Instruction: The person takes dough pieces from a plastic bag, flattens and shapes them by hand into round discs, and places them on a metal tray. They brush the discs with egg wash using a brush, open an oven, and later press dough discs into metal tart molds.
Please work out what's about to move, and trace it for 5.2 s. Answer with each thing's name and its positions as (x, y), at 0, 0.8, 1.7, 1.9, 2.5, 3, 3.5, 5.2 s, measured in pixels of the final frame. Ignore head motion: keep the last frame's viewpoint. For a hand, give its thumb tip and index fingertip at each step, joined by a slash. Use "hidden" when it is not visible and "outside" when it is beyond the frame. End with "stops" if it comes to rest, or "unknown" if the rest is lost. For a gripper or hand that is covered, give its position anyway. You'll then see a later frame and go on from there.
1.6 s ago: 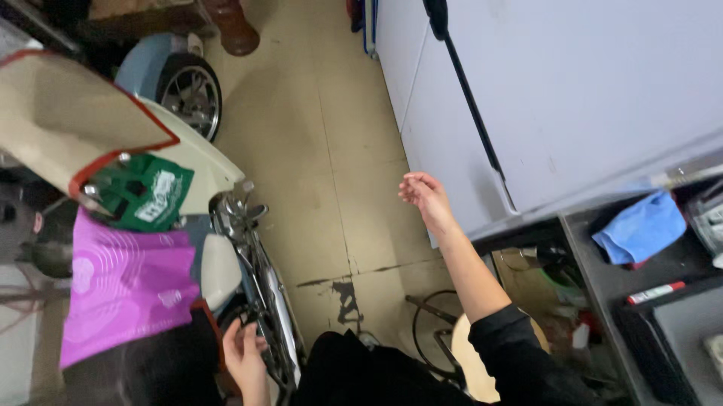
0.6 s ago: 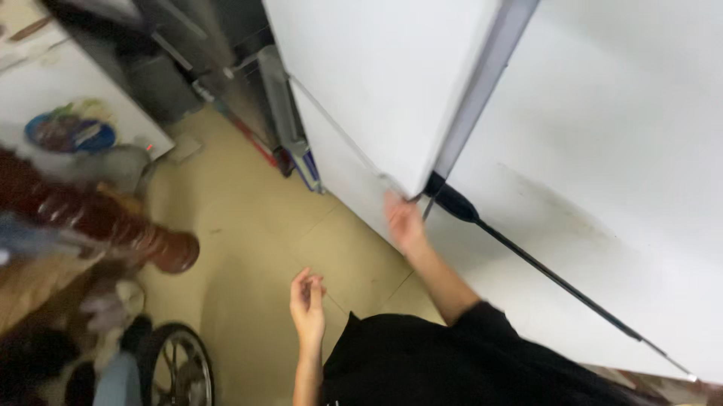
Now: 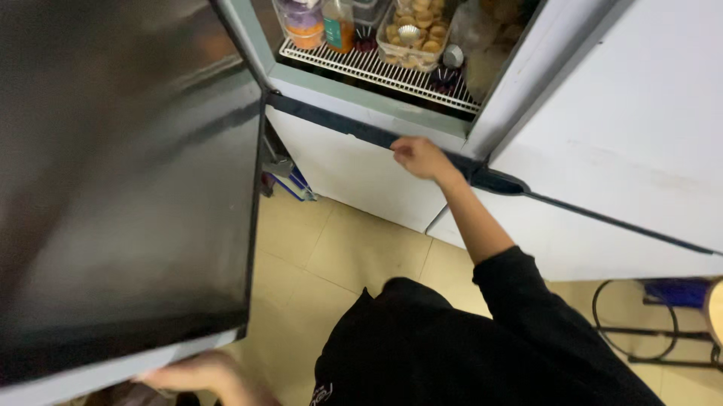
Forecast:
white fridge door, left-hinged: (124, 186) (177, 149) stops
white fridge door, right-hinged: (633, 135) (633, 135) (633, 135) (633, 135) (646, 178) (641, 197) outside outside
stack of red fluted molds: (446, 77) (480, 55) (466, 71) (463, 71) (527, 212) (521, 249) (446, 289) (568, 292)
silver tart mold: (409, 35) (409, 35) (427, 46) (421, 47) (408, 41) hidden hidden hidden
left hand: (165, 367)/(140, 338) (280, 176)/(259, 162) (436, 55)/(437, 24) (432, 57)/(432, 37) (413, 51)/(411, 37) (197, 221)/(172, 207) (242, 337)/(238, 292) (535, 298)/(554, 268)
right hand: (397, 148)/(395, 141) (466, 72)/(486, 44) (452, 93)/(469, 66) (451, 89)/(466, 65) (548, 213)/(536, 198) (542, 250)/(523, 230) (441, 295)/(443, 275) outside

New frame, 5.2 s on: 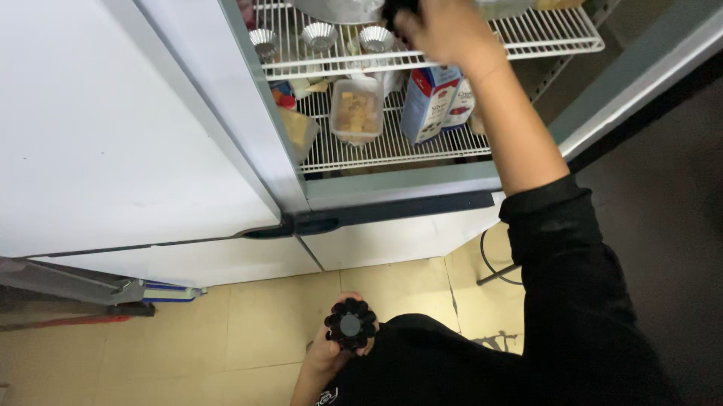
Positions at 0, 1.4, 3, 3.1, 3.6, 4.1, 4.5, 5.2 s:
white fridge door, right-hinged: (661, 248) (661, 248) (673, 375) (659, 386) (405, 174) (405, 174) (405, 174) hidden
stack of red fluted molds: (350, 332) (316, 313) outside outside (483, 402) (657, 250) (715, 182) outside
stack of red and silver molds: hidden (311, 23) outside outside outside outside outside outside
black fluted mold: (351, 323) (317, 305) outside outside (492, 389) (653, 240) (710, 177) hidden
silver tart mold: hidden hidden hidden hidden outside (643, 266) (702, 195) hidden
left hand: (333, 349)/(359, 298) (299, 327)/(328, 280) outside outside (472, 393)/(513, 383) (646, 237)/(654, 234) (715, 177)/(701, 173) outside
right hand: (407, 29)/(415, 1) (316, 53)/(301, 11) outside outside outside outside outside outside

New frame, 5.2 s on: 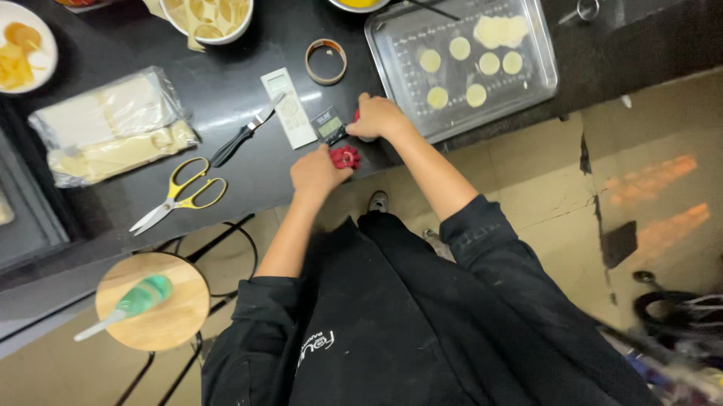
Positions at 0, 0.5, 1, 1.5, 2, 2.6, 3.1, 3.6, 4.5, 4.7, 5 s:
stack of red fluted molds: (345, 158) (358, 115) (338, 88) (335, 83) (335, 83) (335, 83) (335, 83) (335, 83) (322, 85) (348, 72) (353, 75)
stack of red and silver molds: (359, 115) (323, 66) (326, 46) stops
silver tart mold: hidden hidden hidden (341, 127) (376, 150) (398, 123) (425, 108) (428, 106) (353, 155) (352, 147) (364, 132)
silver tart mold: hidden hidden hidden hidden hidden hidden hidden hidden (327, 79) (342, 73) (380, 114)
round dough disc: (429, 60) (429, 60) (429, 60) (429, 60) (429, 60) (437, 70) (439, 92) (440, 91) (357, 148) (355, 141) (369, 125)
left hand: (351, 174)/(329, 160) (358, 136)/(335, 113) (343, 113)/(315, 79) (337, 108)/(328, 101) (376, 132)/(369, 127) (398, 121)/(396, 119) (410, 105)/(417, 104) (412, 105)/(419, 104) (350, 156)/(350, 155) (342, 152)/(345, 149) (361, 137)/(360, 134)
right hand: (347, 133)/(364, 107) (309, 85)/(324, 59) (420, 103)/(422, 103) (429, 158)/(427, 144) (448, 104)/(450, 99) (436, 78)/(437, 73) (437, 94)/(439, 94) (440, 95)/(439, 95) (334, 93)/(321, 64) (348, 89)/(337, 59) (389, 101)/(383, 84)

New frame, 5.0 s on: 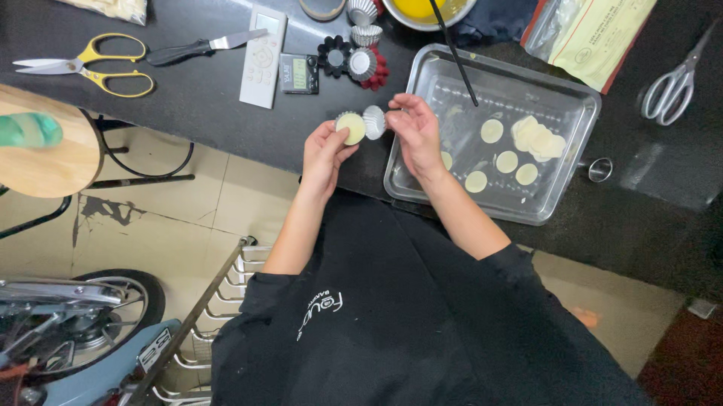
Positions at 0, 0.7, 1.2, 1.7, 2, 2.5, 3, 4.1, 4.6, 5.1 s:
silver tart mold: (349, 127) (340, 122) (320, 138) (327, 141) (345, 141) (365, 148) (391, 168) (413, 199) (409, 195) (410, 187)
silver tart mold: (374, 122) (373, 152) (360, 148) (373, 136) (407, 141) (413, 161) (391, 162) hidden hidden hidden
round dough disc: (350, 129) (341, 124) (319, 141) (326, 145) (346, 146) (368, 154) hidden (432, 200) (426, 194) (427, 185)
left hand: (342, 131)/(345, 126) (335, 125)/(338, 119) (303, 138)/(312, 136) (306, 140)/(319, 136) (339, 145)/(341, 138) (352, 145)/(361, 144) (392, 183)/(389, 167) (416, 227)/(418, 181) (408, 219)/(414, 165) (412, 214)/(417, 155)
right hand: (389, 117)/(397, 96) (374, 171)/(368, 141) (366, 165)/(356, 139) (366, 152)/(363, 119) (411, 141)/(391, 129) (398, 174)/(406, 137) (391, 193)/(397, 160) (422, 210)/(426, 203) (411, 208)/(418, 179) (405, 200)/(416, 171)

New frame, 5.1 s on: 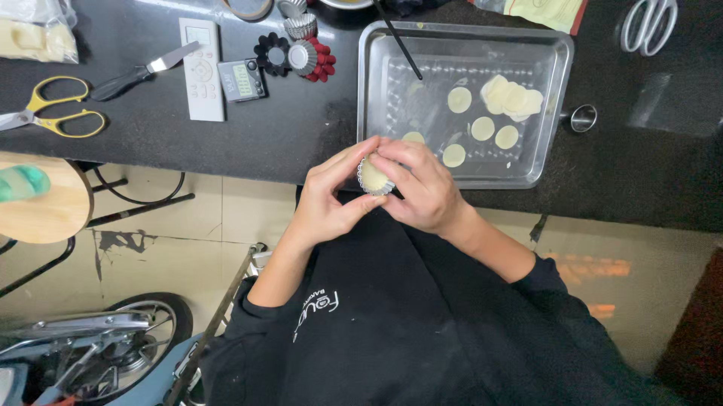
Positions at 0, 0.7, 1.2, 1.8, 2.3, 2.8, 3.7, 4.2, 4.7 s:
silver tart mold: (376, 175) (383, 169) (375, 181) (374, 153) (332, 133) (348, 153) (373, 148) (367, 145) (364, 144)
round dough disc: (374, 175) (383, 170) (373, 180) (374, 155) (332, 131) (347, 153) (376, 150) (397, 131) (405, 113)
left hand: (385, 202)/(377, 141) (384, 196)/(380, 136) (374, 210)/(381, 147) (377, 171)/(381, 124) (317, 128)/(330, 117) (338, 130)/(357, 141) (366, 127)/(381, 133) (361, 117)/(380, 127) (362, 115)/(373, 125)
right hand: (377, 188)/(377, 158) (375, 177)/(383, 154) (379, 189)/(377, 185) (373, 160)/(375, 148) (421, 103)/(421, 101) (352, 165)/(359, 131) (368, 153)/(376, 124) (394, 129)/(392, 127) (399, 111)/(400, 89)

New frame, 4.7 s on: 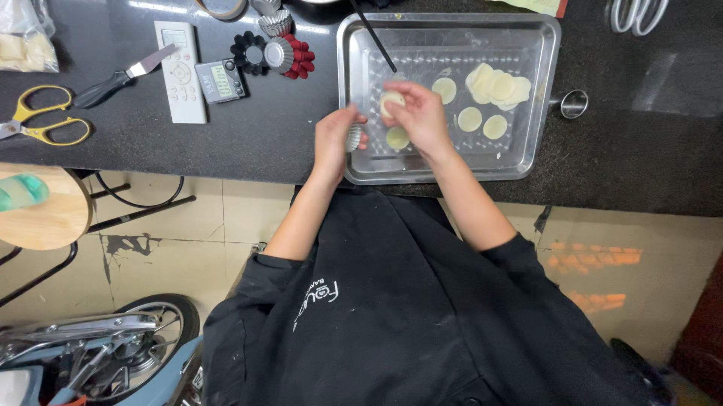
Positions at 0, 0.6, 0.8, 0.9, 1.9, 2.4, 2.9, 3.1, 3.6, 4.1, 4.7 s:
silver tart mold: (354, 138) (340, 139) (340, 135) (344, 135) (331, 125) (361, 132) (359, 134) (356, 135) (301, 156) (294, 145) (325, 182)
silver tart mold: (278, 54) (278, 54) (278, 54) (278, 54) (278, 54) (278, 54) (278, 54) (278, 54) (276, 53) (289, 143) (314, 181)
round dough disc: (392, 105) (373, 65) stops
round dough disc: (444, 90) (444, 90) (444, 90) (444, 90) (439, 93) (358, 134) (354, 137) (350, 140) (290, 163) (279, 151) hidden
left hand: (350, 108)/(362, 119) (327, 110)/(348, 124) (329, 103)/(349, 117) (331, 104)/(346, 118) (330, 126)/(334, 121) (338, 126)/(352, 123) (335, 126)/(350, 123) (330, 130)/(346, 125) (301, 158)/(299, 148) (265, 149)/(286, 136) (330, 194)/(317, 182)
right hand: (387, 103)/(387, 80) (374, 144)/(379, 134) (346, 165)/(345, 139) (351, 161)/(353, 143) (441, 100)/(445, 97) (376, 128)/(378, 121) (373, 129)/(376, 125) (371, 130)/(373, 127) (288, 74)/(276, 40) (303, 158)/(295, 121) (333, 191)/(328, 174)

